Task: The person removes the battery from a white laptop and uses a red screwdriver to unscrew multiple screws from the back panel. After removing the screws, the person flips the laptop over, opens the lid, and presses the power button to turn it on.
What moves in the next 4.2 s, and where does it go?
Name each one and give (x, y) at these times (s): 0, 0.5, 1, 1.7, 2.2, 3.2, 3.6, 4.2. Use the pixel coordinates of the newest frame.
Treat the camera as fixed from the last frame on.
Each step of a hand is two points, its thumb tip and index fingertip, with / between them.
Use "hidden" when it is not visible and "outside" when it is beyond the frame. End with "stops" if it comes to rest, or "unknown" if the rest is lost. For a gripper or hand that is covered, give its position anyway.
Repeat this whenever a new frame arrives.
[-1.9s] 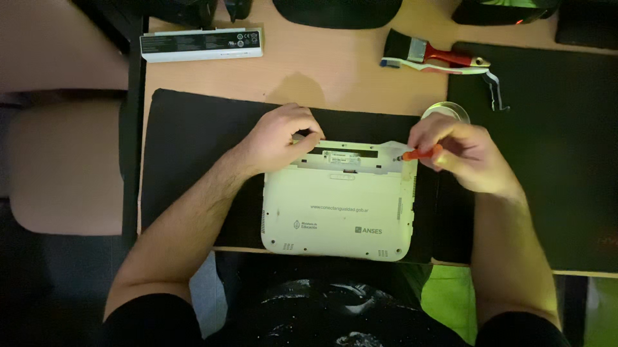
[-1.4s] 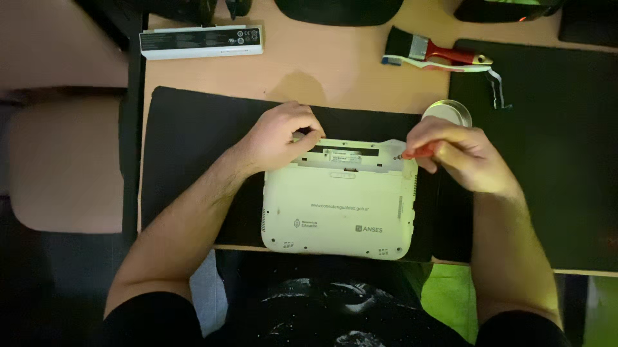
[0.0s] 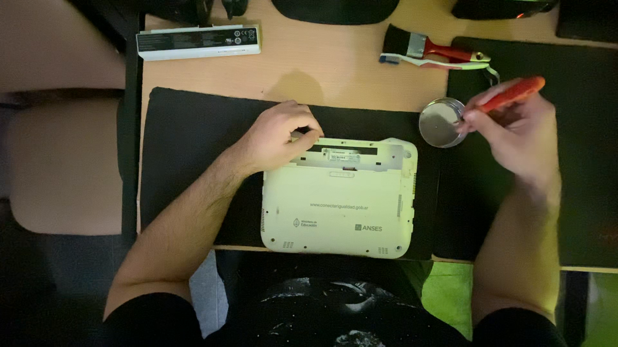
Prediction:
red screwdriver: (502, 99) (493, 102) (385, 145) (376, 152) (381, 150) (381, 154) (381, 150) (386, 149)
right hand: (466, 116)/(470, 108) (467, 106)/(458, 110) (362, 150)/(381, 135) (383, 151)/(367, 136) (383, 156)/(383, 143) (390, 151)/(380, 146) (400, 141)/(379, 142) (385, 155)/(386, 138)

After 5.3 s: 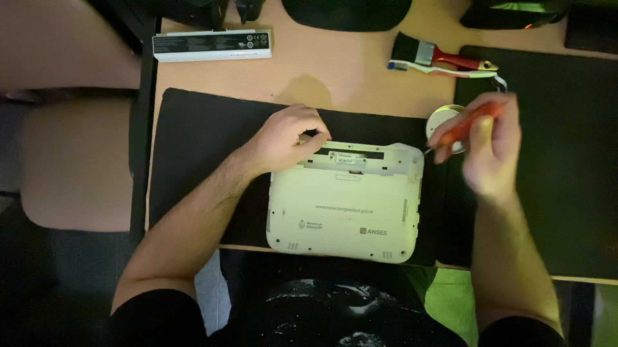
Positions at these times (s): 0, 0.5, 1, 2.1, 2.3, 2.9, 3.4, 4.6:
red screwdriver: (464, 127) (508, 100) (500, 105) (311, 136) (312, 136) (312, 137) (302, 145) (305, 141)
left hand: (327, 134)/(325, 142) (325, 134)/(324, 143) (319, 131)/(321, 138) (292, 128)/(293, 129) (291, 127)/(291, 128) (294, 130)/(292, 131) stops
right hand: (483, 112)/(472, 112) (479, 105)/(504, 100) (483, 104)/(474, 105) (301, 140)/(303, 125) (301, 140)/(303, 126) (301, 143)/(305, 128) (298, 153)/(295, 137) (316, 129)/(300, 140)

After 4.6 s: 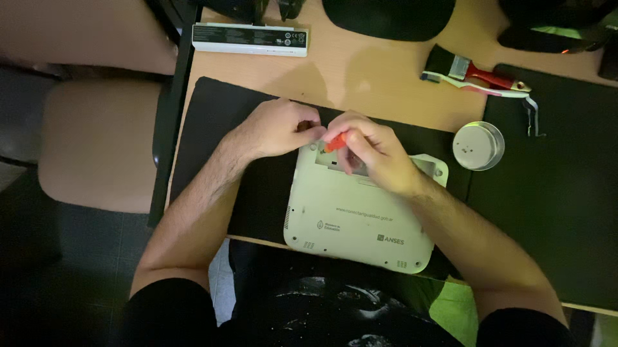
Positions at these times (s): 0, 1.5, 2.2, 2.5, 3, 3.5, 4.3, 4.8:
red screwdriver: (336, 143) (339, 143) (337, 140) (337, 137) (349, 134) (510, 125) (557, 123) (529, 136)
right hand: (349, 132)/(330, 141) (344, 145)/(329, 130) (333, 154)/(329, 123) (340, 138)/(330, 127) (359, 127)/(346, 122) (484, 133)/(499, 119) (524, 123)/(527, 122) (510, 140)/(479, 146)

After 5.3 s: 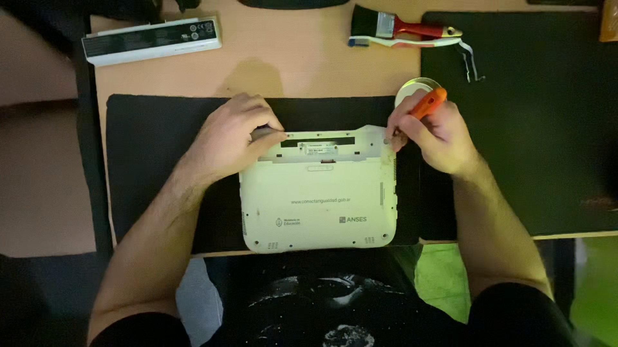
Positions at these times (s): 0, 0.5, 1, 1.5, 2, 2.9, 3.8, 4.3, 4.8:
red screwdriver: (423, 107) (427, 159) (398, 203) (399, 205) (398, 205) (397, 212) (392, 219) (403, 214) (399, 212)
white laptop: (319, 191) (310, 163) stops
left hand: (282, 136)/(274, 135) (280, 136)/(275, 115) (287, 168)/(280, 134) (284, 168)/(281, 136) stops
right hand: (396, 122)/(387, 131) (415, 169)/(425, 138) (376, 201)/(383, 192) (377, 202)/(394, 194) (379, 201)/(397, 193) (378, 207)/(390, 206) (403, 229)/(391, 216) (406, 226)/(406, 208) (400, 224)/(402, 207)

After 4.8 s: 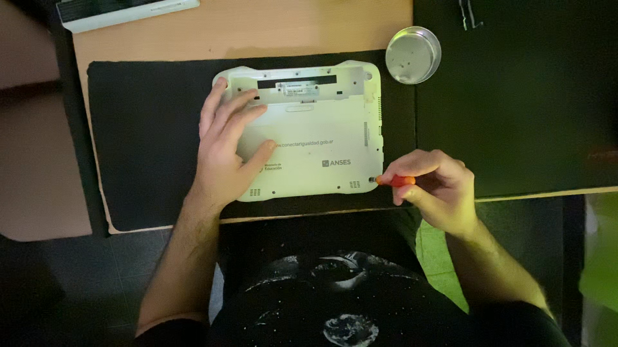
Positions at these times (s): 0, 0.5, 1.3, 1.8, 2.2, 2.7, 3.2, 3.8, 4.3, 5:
right hand: (397, 192)/(399, 174) (399, 184)/(383, 181) (402, 183)/(398, 175) (403, 185)/(394, 179) (396, 192)/(384, 190) (412, 175)/(377, 178) (400, 191)/(388, 168) (404, 176)/(377, 175) (397, 191)/(393, 177) (371, 186)/(377, 161)

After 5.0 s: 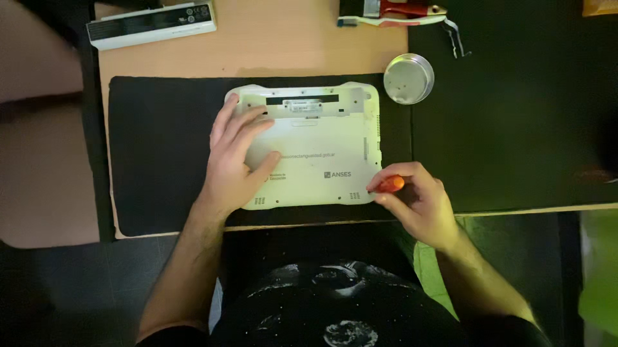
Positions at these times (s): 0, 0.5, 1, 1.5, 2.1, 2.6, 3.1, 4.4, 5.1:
red screwdriver: (388, 185) (412, 177) (457, 92) (456, 113) (448, 158) (366, 198) (351, 206) (355, 218) (354, 213)
left hand: (277, 152)/(272, 123) (277, 152)/(272, 122) (275, 152)/(271, 126) (277, 157)/(272, 130) (278, 169)/(277, 141) (280, 162)/(276, 134) (283, 159)/(277, 134) (280, 162)/(276, 134) (279, 164)/(275, 136)
right hand: (371, 197)/(376, 174) (410, 176)/(410, 164) (415, 94)/(444, 80) (430, 103)/(433, 101) (432, 146)/(424, 149) (350, 204)/(346, 197) (350, 213)/(353, 205) (359, 226)/(347, 222) (357, 217)/(346, 212)

